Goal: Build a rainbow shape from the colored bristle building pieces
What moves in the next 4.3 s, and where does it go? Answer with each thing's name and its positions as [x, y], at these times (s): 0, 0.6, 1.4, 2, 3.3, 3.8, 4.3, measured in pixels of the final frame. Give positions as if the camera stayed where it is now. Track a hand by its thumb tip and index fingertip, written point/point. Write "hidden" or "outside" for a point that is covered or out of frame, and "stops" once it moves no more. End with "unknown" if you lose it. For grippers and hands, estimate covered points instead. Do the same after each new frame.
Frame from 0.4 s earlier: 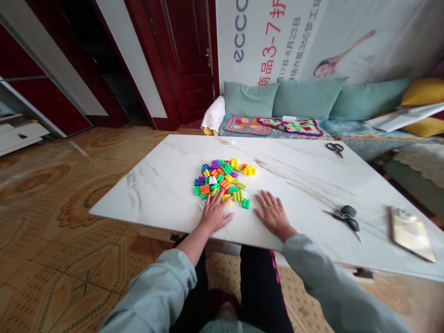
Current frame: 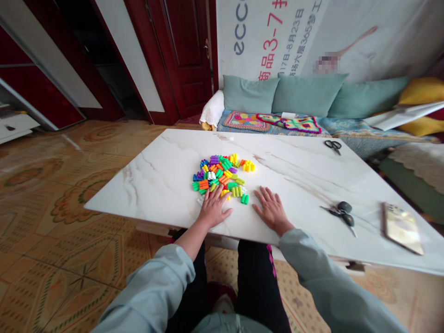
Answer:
yellow building piece: [234, 160] [234, 160] [235, 155] [243, 169] [255, 178] [256, 177] [264, 168]
left hand: [230, 209]/[231, 193] [229, 209]/[232, 191] [234, 163]/[240, 157] [242, 167]/[244, 166] [233, 208]/[234, 190] stops
right hand: [255, 204]/[255, 191] [255, 204]/[255, 190] [254, 205]/[255, 189] [254, 204]/[255, 190] [257, 202]/[259, 188] [254, 176]/[258, 175] [265, 169]/[261, 168]

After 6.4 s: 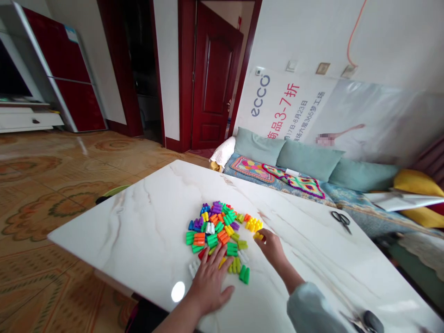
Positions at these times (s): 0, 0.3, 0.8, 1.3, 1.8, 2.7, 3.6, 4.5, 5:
yellow building piece: [258, 236] [256, 238] [250, 235] [249, 235] [251, 230] hidden hidden hidden hidden
yellow building piece: [229, 230] [229, 230] [229, 230] [229, 230] [229, 230] [229, 230] [229, 227] [254, 235] hidden
right hand: [258, 238]/[256, 235] [260, 243]/[258, 238] [254, 238]/[253, 239] [249, 240]/[250, 243] [253, 234]/[253, 234] [249, 238]/[245, 233] [231, 230]/[228, 225] [255, 239]/[253, 241] [249, 235]/[247, 233]

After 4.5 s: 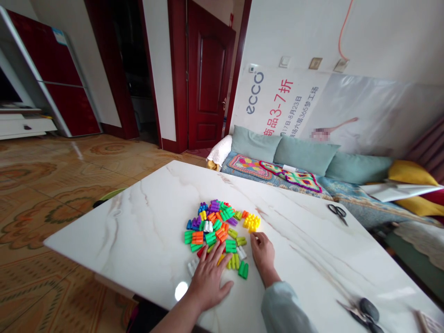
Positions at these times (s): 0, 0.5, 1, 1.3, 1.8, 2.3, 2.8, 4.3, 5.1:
yellow building piece: [203, 216] [203, 216] [216, 222] [224, 227] [240, 235] [260, 254] [267, 245] hidden hidden
left hand: [230, 283]/[233, 254] [231, 285]/[233, 255] [224, 287]/[233, 258] [222, 286]/[233, 256] [229, 283]/[232, 254] [228, 281]/[232, 254] [228, 282]/[232, 254] [230, 282]/[233, 254] [222, 272]/[223, 249]
right hand: [253, 235]/[251, 238] [247, 231]/[245, 230] [203, 219]/[199, 217] [206, 217]/[202, 215] [237, 233]/[235, 232] [263, 259]/[259, 248] [266, 242]/[265, 241] [260, 261]/[258, 250] [252, 273]/[253, 255]

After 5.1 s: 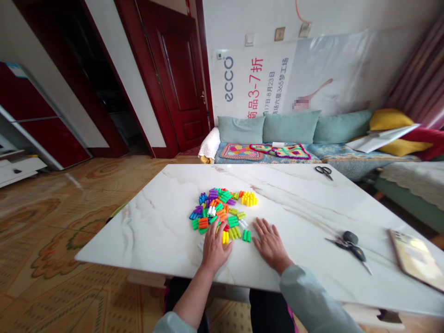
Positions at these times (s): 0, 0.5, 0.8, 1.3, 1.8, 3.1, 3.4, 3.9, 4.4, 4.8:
yellow building piece: [225, 238] [225, 233] [225, 230] [242, 202] [243, 201] hidden hidden hidden hidden hidden
red building piece: hidden hidden hidden hidden hidden [213, 238] [210, 232] [216, 216] stops
left hand: [229, 241]/[226, 223] [224, 236]/[223, 229] [220, 235]/[224, 228] [236, 203]/[239, 201] [238, 202]/[241, 199] [215, 248]/[212, 228] [212, 237]/[208, 223] [224, 204]/[227, 188] [224, 201]/[231, 201] [214, 211]/[221, 205]

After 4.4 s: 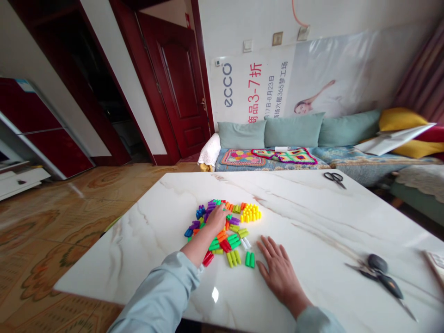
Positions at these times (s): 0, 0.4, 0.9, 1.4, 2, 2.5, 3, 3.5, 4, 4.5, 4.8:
red building piece: [225, 246] [225, 246] [225, 246] [223, 247] [221, 248] [218, 239] [216, 230] [222, 234] [229, 239] [234, 291] [233, 319]
lime green building piece: [234, 258] [234, 258] [234, 258] [226, 255] [225, 258] [223, 247] [222, 236] [227, 245] [224, 252] [223, 294] [224, 325]
left hand: [223, 216]/[231, 216] [212, 228]/[220, 220] [236, 253]/[239, 237] [223, 264]/[236, 258] [226, 264]/[229, 251] [219, 240]/[226, 232] [224, 227]/[219, 222] [231, 235]/[225, 232] [233, 242]/[230, 242] [239, 290]/[236, 287] [238, 322]/[236, 320]

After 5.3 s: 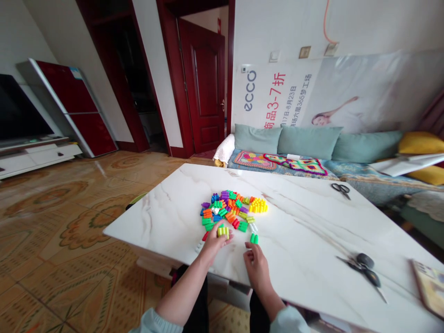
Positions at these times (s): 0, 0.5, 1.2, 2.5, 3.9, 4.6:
lime green building piece: [223, 232] [228, 229] [234, 225] stops
red building piece: [206, 236] [209, 238] [213, 240] [232, 230] [217, 215] [217, 215]
right hand: [247, 251]/[244, 242] [243, 261]/[240, 247] [240, 263]/[236, 252] [234, 234]/[231, 228] [273, 214]/[274, 210] [271, 215]/[273, 211]

